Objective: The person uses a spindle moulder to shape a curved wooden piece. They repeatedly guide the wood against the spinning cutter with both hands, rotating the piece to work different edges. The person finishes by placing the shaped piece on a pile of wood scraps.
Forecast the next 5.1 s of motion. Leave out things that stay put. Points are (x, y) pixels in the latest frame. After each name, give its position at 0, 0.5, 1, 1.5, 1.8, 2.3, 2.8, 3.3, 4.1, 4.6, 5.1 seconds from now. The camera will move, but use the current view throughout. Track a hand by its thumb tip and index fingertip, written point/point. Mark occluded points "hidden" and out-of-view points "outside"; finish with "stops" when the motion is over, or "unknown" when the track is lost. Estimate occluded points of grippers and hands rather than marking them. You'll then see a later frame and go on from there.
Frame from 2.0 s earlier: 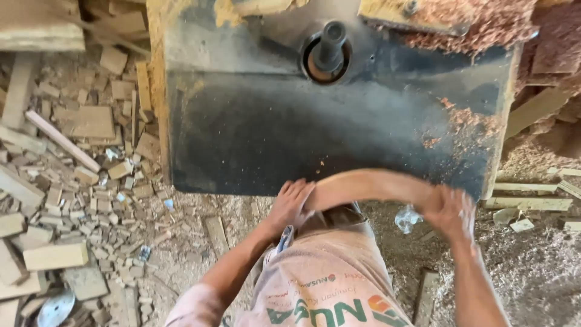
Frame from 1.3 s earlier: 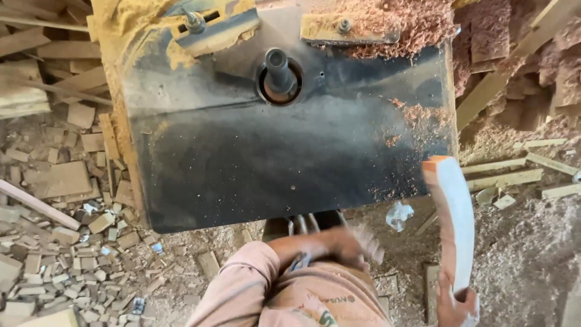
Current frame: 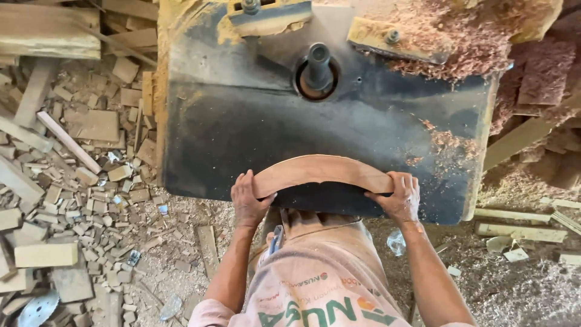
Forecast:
left hand: (275, 195)/(250, 170) (280, 196)/(248, 169) (265, 199)/(236, 181) (268, 195)/(242, 181) (273, 195)/(244, 176) (278, 192)/(247, 173) (262, 198)/(244, 176) (273, 196)/(245, 174) stops
right hand: (366, 196)/(388, 175) (383, 201)/(400, 175) (363, 191)/(381, 167) (361, 189)/(375, 165) (369, 194)/(388, 167) (383, 193)/(395, 175) (371, 191)/(385, 170) (377, 192)/(390, 172) (374, 194)/(383, 169) (363, 193)/(377, 167) (363, 194)/(376, 167)

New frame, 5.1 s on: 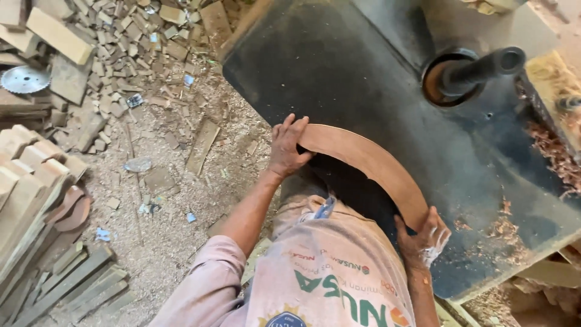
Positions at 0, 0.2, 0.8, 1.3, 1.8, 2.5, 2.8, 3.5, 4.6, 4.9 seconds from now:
curved wooden piece: (372, 162) (371, 160) (375, 161) (378, 163) (381, 165) (385, 176) (393, 175) (439, 157) (441, 149) (442, 147)
left hand: (316, 154)/(308, 118) (315, 152)/(307, 117) (317, 153)/(309, 118) (318, 154)/(310, 118) (311, 153)/(307, 118) (361, 113)/(348, 98) (375, 115)/(361, 95) (429, 85)/(419, 67) (434, 79)/(426, 57) (433, 77)/(425, 56)
right hand: (396, 217)/(434, 207) (397, 215)/(433, 206) (404, 221)/(439, 210) (397, 218)/(437, 207) (405, 222)/(437, 212) (402, 218)/(434, 193) (409, 219)/(441, 202) (443, 201)/(482, 191) (442, 195)/(485, 183) (444, 193)/(487, 180)

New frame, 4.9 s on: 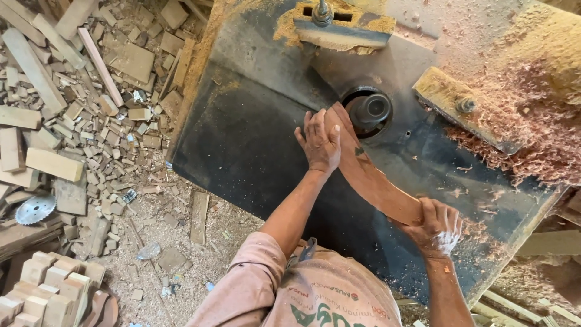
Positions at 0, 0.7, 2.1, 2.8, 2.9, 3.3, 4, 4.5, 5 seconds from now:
curved wooden piece: (369, 182) (365, 174) (369, 182) (365, 174) (365, 174) (364, 168) (362, 214) (403, 227) (378, 231)
left hand: (337, 126)/(324, 110) (334, 118)/(321, 103) (339, 126)/(324, 110) (337, 120)/(322, 104) (336, 119)/(322, 104) (333, 113)/(319, 97) (307, 193)/(305, 179) (312, 246)/(315, 219) (307, 238)/(304, 213)
right hand: (391, 220)/(421, 199) (402, 212)/(416, 191) (400, 218)/(422, 200) (401, 212)/(420, 194) (403, 212)/(419, 193) (401, 206)/(415, 187) (408, 230)/(427, 230) (431, 264)/(466, 261) (414, 265)/(449, 249)

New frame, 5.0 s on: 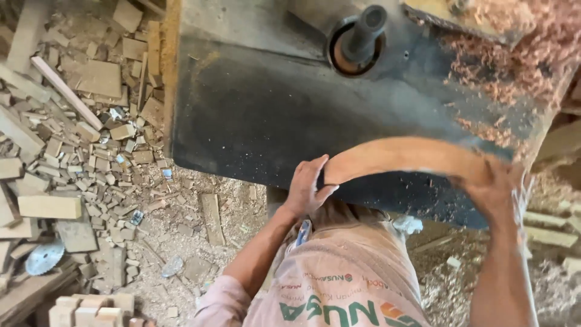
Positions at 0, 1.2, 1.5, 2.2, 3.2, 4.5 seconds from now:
curved wooden piece: (406, 154) (388, 139) (389, 129) (387, 120) (383, 115) (386, 124)
left hand: (336, 184)/(326, 158) (335, 97)/(320, 85) (341, 80)/(323, 70) (340, 71)/(324, 60) (337, 67)/(321, 54) (339, 76)/(323, 64)
right hand: (451, 177)/(482, 152) (421, 165)/(447, 137) (418, 160)/(444, 128) (415, 154)/(443, 123) (412, 149)/(441, 117) (415, 159)/(443, 127)

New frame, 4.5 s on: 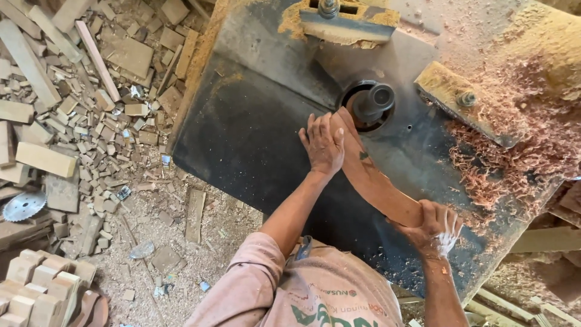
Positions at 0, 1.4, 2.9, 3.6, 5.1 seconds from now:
curved wooden piece: (371, 184) (371, 175) (363, 201) (397, 222) (386, 222)
left hand: (341, 129)/(329, 114) (341, 119)/(330, 105) (313, 158)/(298, 149) (301, 226)/(316, 201) (323, 229)/(317, 205)
right hand: (390, 223)/(422, 202) (389, 212)/(421, 194) (386, 223)/(415, 218) (406, 258)/(425, 268) (415, 251)/(455, 240)

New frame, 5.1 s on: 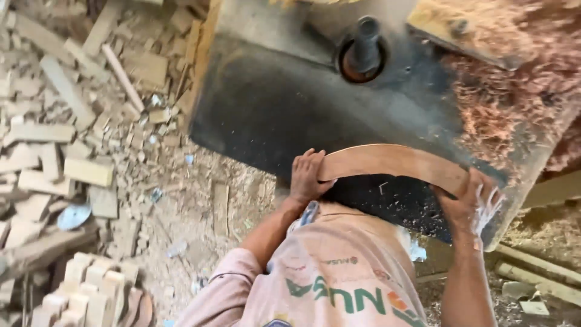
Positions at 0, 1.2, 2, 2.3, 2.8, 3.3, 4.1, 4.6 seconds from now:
curved wooden piece: (395, 160) (386, 141) (387, 121) (387, 120) (386, 118) (385, 116) (382, 111) (384, 126)
left hand: (333, 177)/(324, 153) (335, 103)/(321, 90) (346, 76)/(332, 63) (346, 74)/(333, 61) (345, 72)/(332, 59) (344, 70)/(330, 58) (341, 67)/(328, 53) (340, 80)/(327, 68)
right hand: (429, 187)/(469, 168) (419, 162)/(442, 141) (420, 156)/(443, 127) (417, 155)/(443, 126) (414, 152)/(441, 123) (413, 150)/(438, 119) (412, 145)/(434, 115) (419, 160)/(439, 130)

